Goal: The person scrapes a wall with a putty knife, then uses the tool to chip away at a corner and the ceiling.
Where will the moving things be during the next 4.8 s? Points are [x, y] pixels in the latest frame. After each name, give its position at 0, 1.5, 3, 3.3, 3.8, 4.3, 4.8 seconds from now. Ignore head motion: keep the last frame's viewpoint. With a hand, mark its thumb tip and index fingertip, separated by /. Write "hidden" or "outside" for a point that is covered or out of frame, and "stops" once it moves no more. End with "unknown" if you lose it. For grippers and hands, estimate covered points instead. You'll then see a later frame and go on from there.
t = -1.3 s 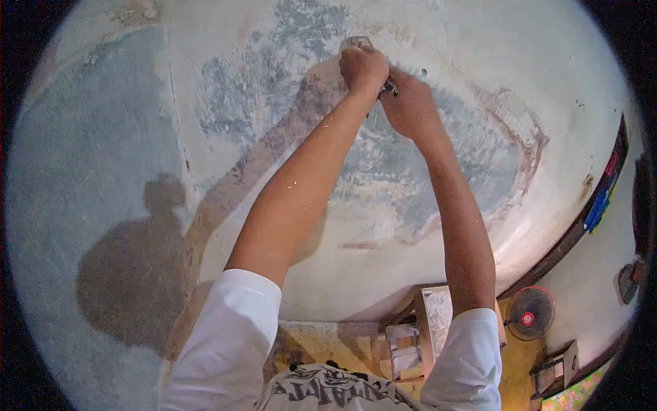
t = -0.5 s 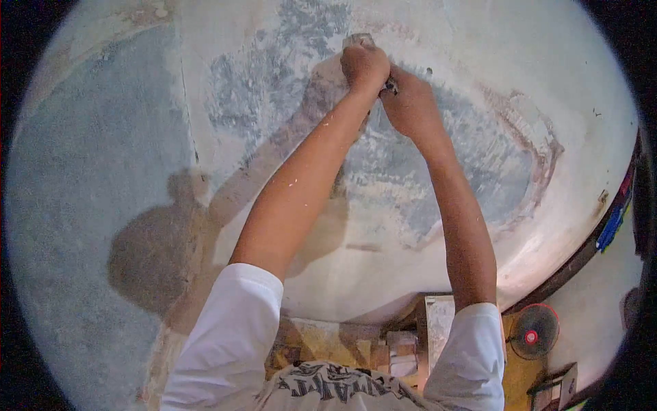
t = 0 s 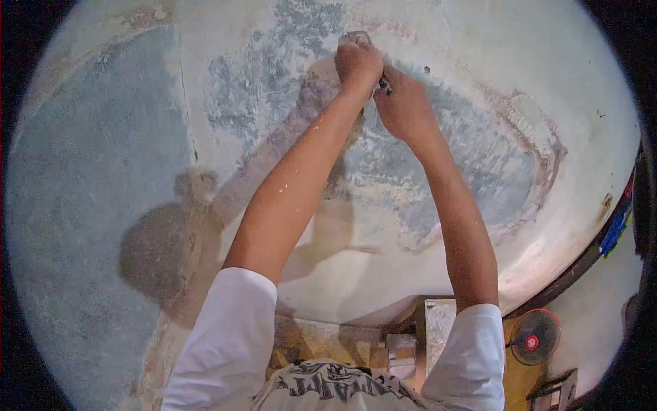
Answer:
metal putty knife with patterned handle: [376, 68] [385, 62] [392, 52] [387, 51] [376, 40] [382, 56] [373, 54]
left hand: [365, 40]/[362, 50] [364, 36]/[382, 50] [375, 27]/[396, 41] [369, 30]/[390, 43] [364, 25]/[385, 35] [366, 42]/[379, 56] [355, 38]/[370, 50]
right hand: [380, 86]/[376, 62] [399, 83]/[388, 58] [405, 80]/[393, 52] [399, 77]/[384, 51] [390, 70]/[377, 46] [400, 76]/[381, 46] [389, 71]/[363, 39]

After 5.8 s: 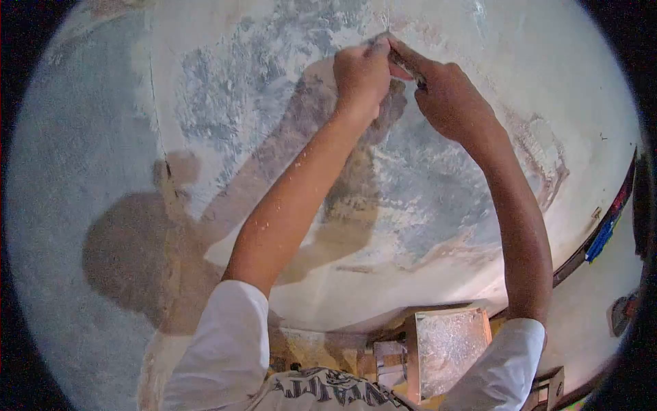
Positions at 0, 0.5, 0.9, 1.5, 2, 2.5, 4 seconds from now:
metal putty knife with patterned handle: [404, 64] [399, 63] [400, 66] [404, 65] [390, 69] [332, 250] [311, 322]
left hand: [385, 43]/[396, 62] [381, 43]/[392, 62] [382, 45]/[396, 64] [375, 37]/[387, 58] [378, 45]/[388, 68] [329, 217]/[326, 234] [287, 316]/[292, 316]
right hand: [426, 88]/[395, 47] [427, 89]/[392, 42] [425, 89]/[393, 45] [405, 76]/[392, 48] [404, 95]/[388, 48] [329, 269]/[343, 217] [331, 342]/[311, 315]

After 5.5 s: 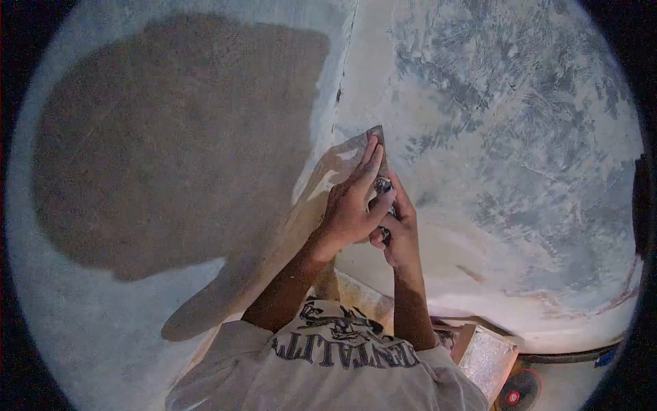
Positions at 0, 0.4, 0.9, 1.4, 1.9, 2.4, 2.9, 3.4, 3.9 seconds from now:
metal putty knife with patterned handle: [382, 181] [376, 177] [375, 167] [377, 174] [372, 169] stops
left hand: [389, 194]/[376, 146] [385, 185]/[375, 138] [379, 173]/[374, 129] [385, 178]/[376, 133] [378, 177]/[374, 134] [380, 178]/[376, 134] [382, 179]/[375, 134] [373, 184]/[374, 135] [369, 180]/[373, 131]
right hand: [378, 210]/[389, 170] [372, 197]/[380, 160] [369, 185]/[377, 156] [375, 185]/[377, 161] [368, 187]/[374, 159] [369, 186]/[372, 168] [370, 185]/[376, 158] [367, 199]/[376, 159] [364, 197]/[372, 159]

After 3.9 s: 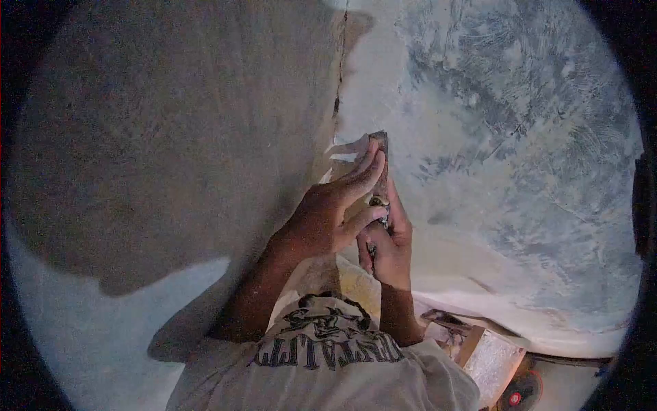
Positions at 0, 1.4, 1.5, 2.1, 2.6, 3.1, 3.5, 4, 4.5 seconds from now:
metal putty knife with patterned handle: [379, 196] [375, 199] [378, 203] [377, 193] [372, 196] [382, 197] [390, 198] [368, 195] [362, 194]
left hand: [375, 212]/[380, 153] [377, 211]/[376, 154] [378, 214]/[380, 157] [375, 203]/[376, 149] [373, 204]/[379, 155] [376, 206]/[377, 156] [375, 203]/[376, 156] [369, 205]/[368, 154] [364, 204]/[363, 153]
right hand: [369, 227]/[380, 179] [365, 231]/[378, 182] [367, 229]/[379, 183] [370, 220]/[378, 172] [359, 216]/[373, 177] [376, 225]/[380, 180] [399, 226]/[390, 182] [360, 213]/[369, 184] [357, 210]/[357, 190]

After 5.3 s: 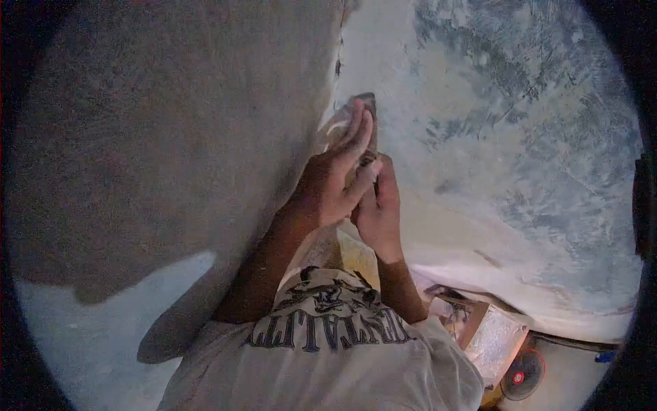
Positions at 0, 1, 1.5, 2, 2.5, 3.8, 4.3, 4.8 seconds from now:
metal putty knife with patterned handle: [369, 157] [384, 162] [402, 156] [396, 163] [396, 164] [403, 170] [413, 159] [409, 159]
left hand: [373, 168]/[364, 111] [373, 157]/[364, 139] [389, 172]/[388, 115] [388, 174]/[389, 121] [391, 185]/[390, 128] [396, 150]/[383, 143] [403, 157]/[391, 116] [401, 159]/[398, 112]
right hand: [366, 177]/[364, 162] [382, 180]/[379, 153] [392, 183]/[405, 143] [387, 208]/[398, 154] [387, 204]/[402, 151] [406, 214]/[418, 160] [402, 208]/[419, 152] [404, 182]/[411, 136]

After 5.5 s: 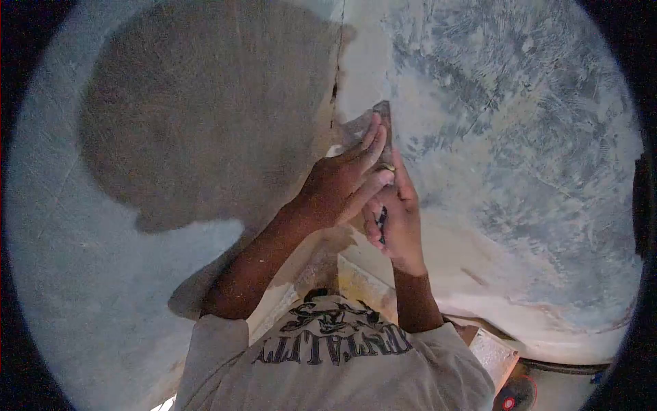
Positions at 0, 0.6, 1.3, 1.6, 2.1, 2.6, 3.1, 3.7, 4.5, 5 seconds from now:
right hand: [378, 191]/[388, 150] [373, 186]/[385, 149] [375, 189]/[387, 153] [374, 189]/[384, 150] [365, 180]/[377, 144] [369, 186]/[375, 156] [371, 192]/[373, 162] [364, 200]/[379, 160] [366, 206]/[383, 168] [372, 202]/[381, 164]

